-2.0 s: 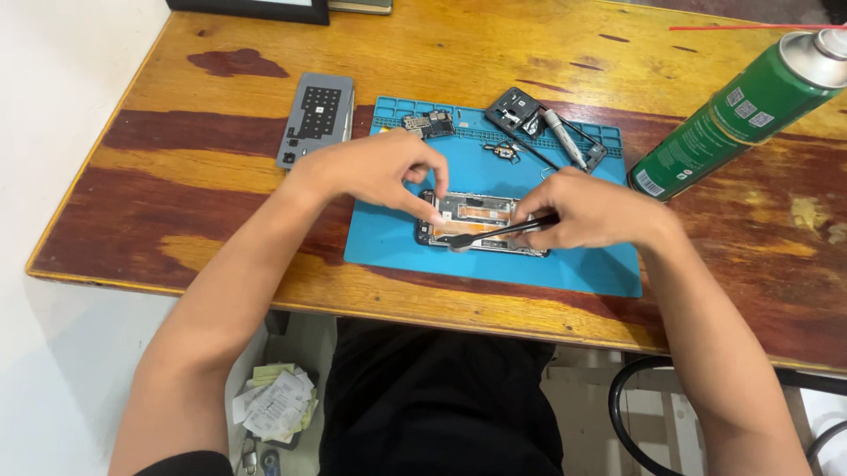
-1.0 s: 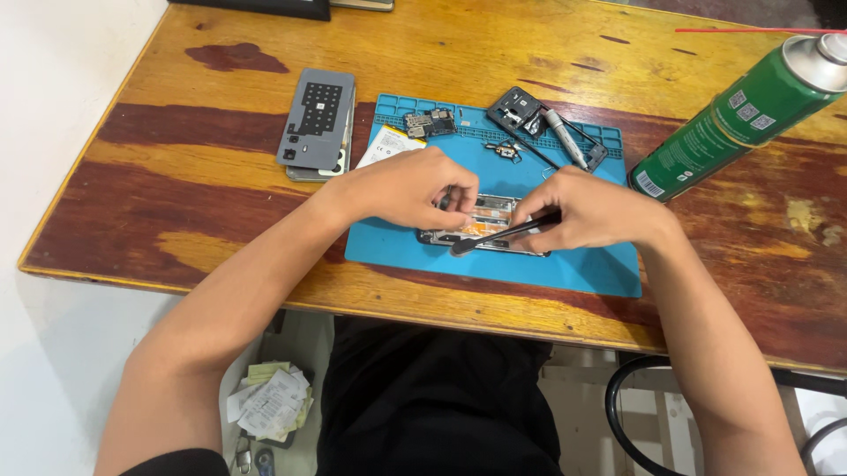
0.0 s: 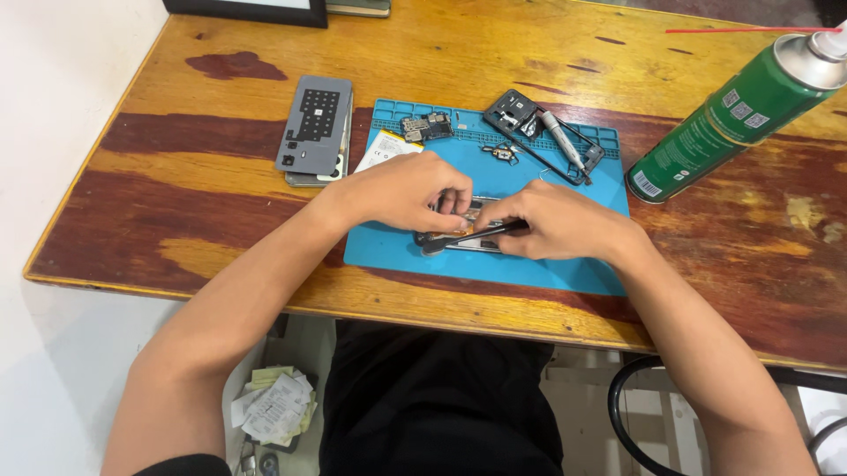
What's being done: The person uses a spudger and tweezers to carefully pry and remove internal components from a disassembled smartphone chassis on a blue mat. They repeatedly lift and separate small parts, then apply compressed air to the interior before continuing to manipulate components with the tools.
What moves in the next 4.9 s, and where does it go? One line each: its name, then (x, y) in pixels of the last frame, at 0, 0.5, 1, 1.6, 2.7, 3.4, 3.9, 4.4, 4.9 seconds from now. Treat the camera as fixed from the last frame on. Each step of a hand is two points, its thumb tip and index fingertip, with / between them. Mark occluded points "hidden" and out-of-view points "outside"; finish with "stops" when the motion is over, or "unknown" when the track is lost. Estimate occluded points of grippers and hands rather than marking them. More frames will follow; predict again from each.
opened smartphone chassis with copper strips: (480, 226) (481, 226) (482, 226) (486, 198) (470, 248) (479, 246) stops
small black cleaning brush: (479, 235) (485, 234) (527, 200) (541, 157) (499, 212) (537, 197) (530, 179) stops
left hand: (461, 229)/(453, 216) (462, 229)/(454, 216) (460, 235)/(450, 219) (470, 215)/(468, 166) (460, 185)/(474, 169) (464, 212)/(469, 206) (459, 216)/(468, 215) (467, 226)/(475, 213) (467, 230)/(484, 217)
right hand: (504, 246)/(483, 236) (508, 244)/(499, 236) (533, 253)/(537, 198) (550, 189)/(558, 168) (515, 272)/(509, 227) (550, 215)/(577, 209) (549, 192)/(556, 186) stops

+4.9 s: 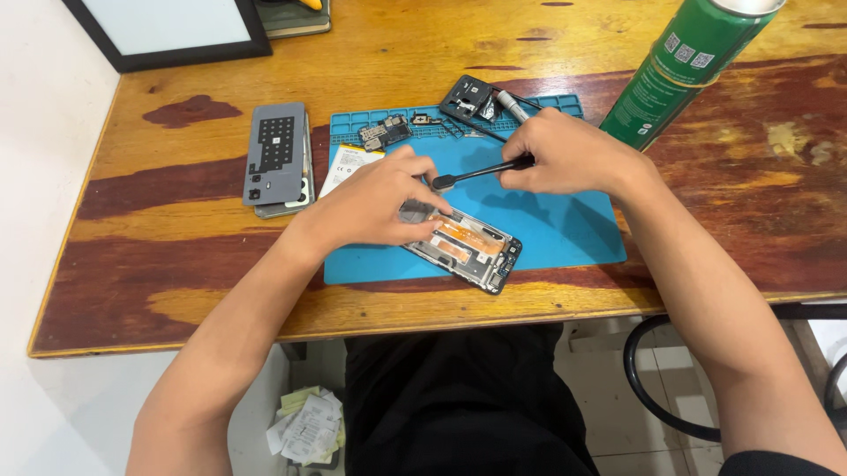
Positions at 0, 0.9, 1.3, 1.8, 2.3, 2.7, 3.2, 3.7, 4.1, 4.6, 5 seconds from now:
small black cleaning brush: (487, 171) (482, 164) (464, 173) (485, 195) stops
left hand: (433, 230)/(449, 215) (433, 231)/(431, 212) (427, 238)/(425, 206) (445, 263)/(453, 243) (463, 288)/(483, 253) (462, 290)/(483, 243) (461, 285)/(479, 238) (458, 284)/(479, 243) (461, 283)/(485, 230) (460, 282)/(480, 240) (461, 283)/(480, 240)
right hand: (508, 177)/(518, 174) (492, 196)/(505, 191) (482, 244)/(491, 210) (496, 240)/(509, 227) (503, 240)/(513, 227) (508, 231)/(512, 225) (511, 238)/(513, 229) (504, 246)/(512, 227) (506, 236)/(509, 224) stops

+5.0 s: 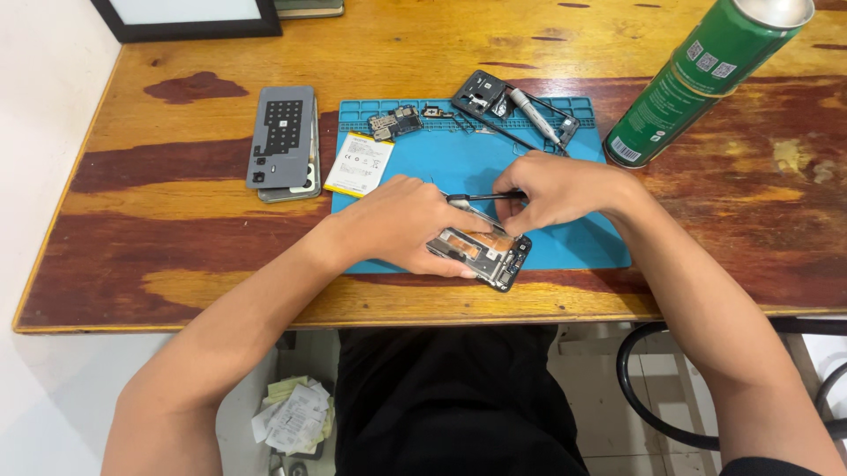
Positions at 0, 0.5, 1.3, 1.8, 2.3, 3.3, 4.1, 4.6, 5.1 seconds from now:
left hand: (466, 278)/(487, 236) (465, 278)/(488, 234) (465, 278)/(486, 234) (467, 280)/(481, 237) (467, 275)/(480, 228) (469, 273)/(485, 225) (469, 273)/(482, 226) (467, 272)/(482, 221) (469, 271)/(485, 213)

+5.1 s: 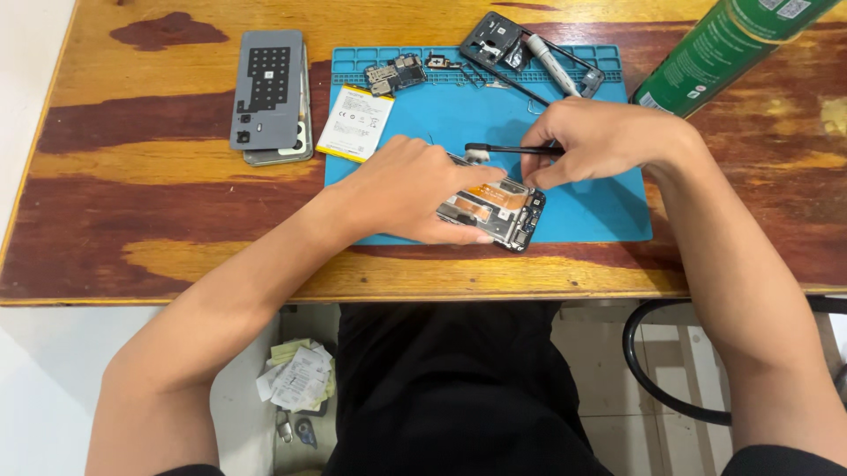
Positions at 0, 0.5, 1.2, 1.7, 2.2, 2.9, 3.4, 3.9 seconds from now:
right hand: (533, 188)/(538, 179) (538, 188)/(544, 183) (537, 189)/(549, 182) (535, 189)/(552, 179) (535, 191)/(547, 186) (535, 194)/(552, 185) (534, 196)/(553, 187) (530, 197)/(544, 184)

